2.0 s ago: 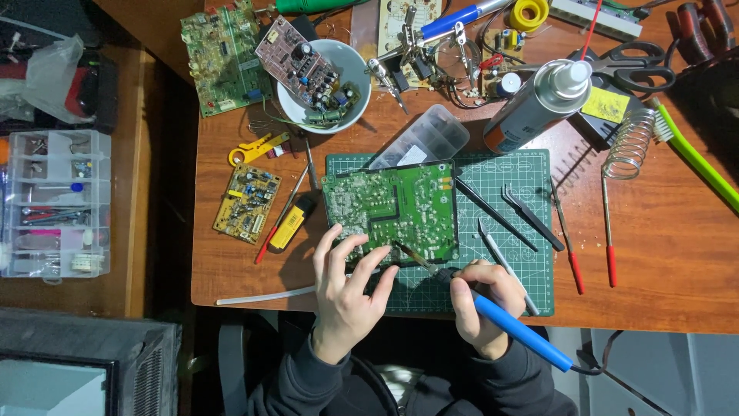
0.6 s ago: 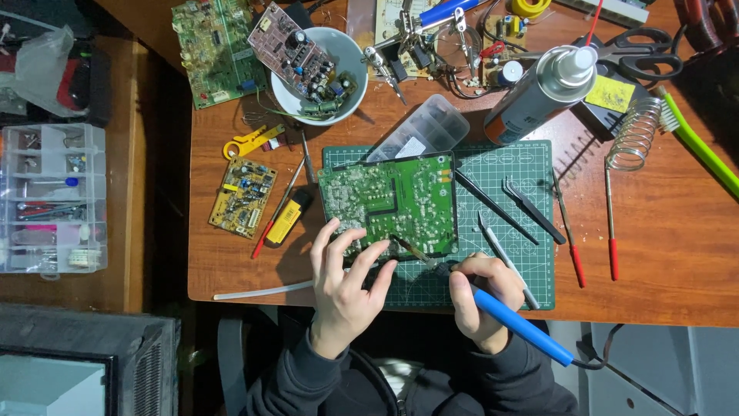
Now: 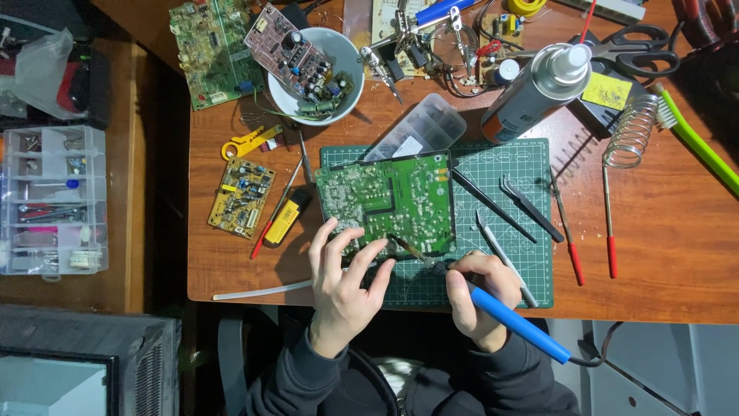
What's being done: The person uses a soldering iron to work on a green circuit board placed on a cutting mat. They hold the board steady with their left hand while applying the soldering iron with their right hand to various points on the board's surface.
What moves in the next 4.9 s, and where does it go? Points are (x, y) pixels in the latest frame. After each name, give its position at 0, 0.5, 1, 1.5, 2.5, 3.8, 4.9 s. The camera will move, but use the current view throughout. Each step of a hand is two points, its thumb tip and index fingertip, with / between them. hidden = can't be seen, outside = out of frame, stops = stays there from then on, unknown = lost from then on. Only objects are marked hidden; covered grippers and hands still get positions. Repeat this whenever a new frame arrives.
right hand: (452, 272)/(454, 274) (452, 271)/(456, 276) (452, 271)/(455, 275) (452, 271)/(455, 274) (452, 271)/(455, 271) (469, 279)/(466, 275) (471, 278)/(471, 280)

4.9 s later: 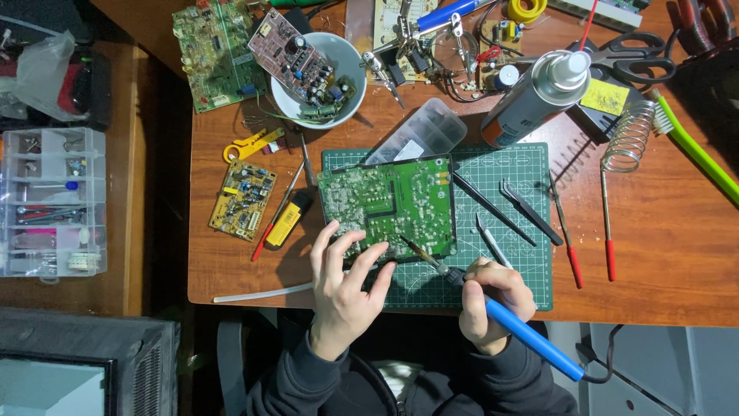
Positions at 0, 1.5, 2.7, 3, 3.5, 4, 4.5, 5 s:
blue-handled soldering iron: (494, 309) (489, 305) (480, 301) (479, 300) (480, 300) (480, 300) (480, 299) (486, 304)
right hand: (472, 280)/(472, 282) (460, 276)/(464, 279) (451, 274)/(455, 278) (449, 274)/(454, 276) (448, 274)/(452, 275) (447, 272)/(449, 271) (446, 271)/(446, 269) (456, 273)/(452, 273)

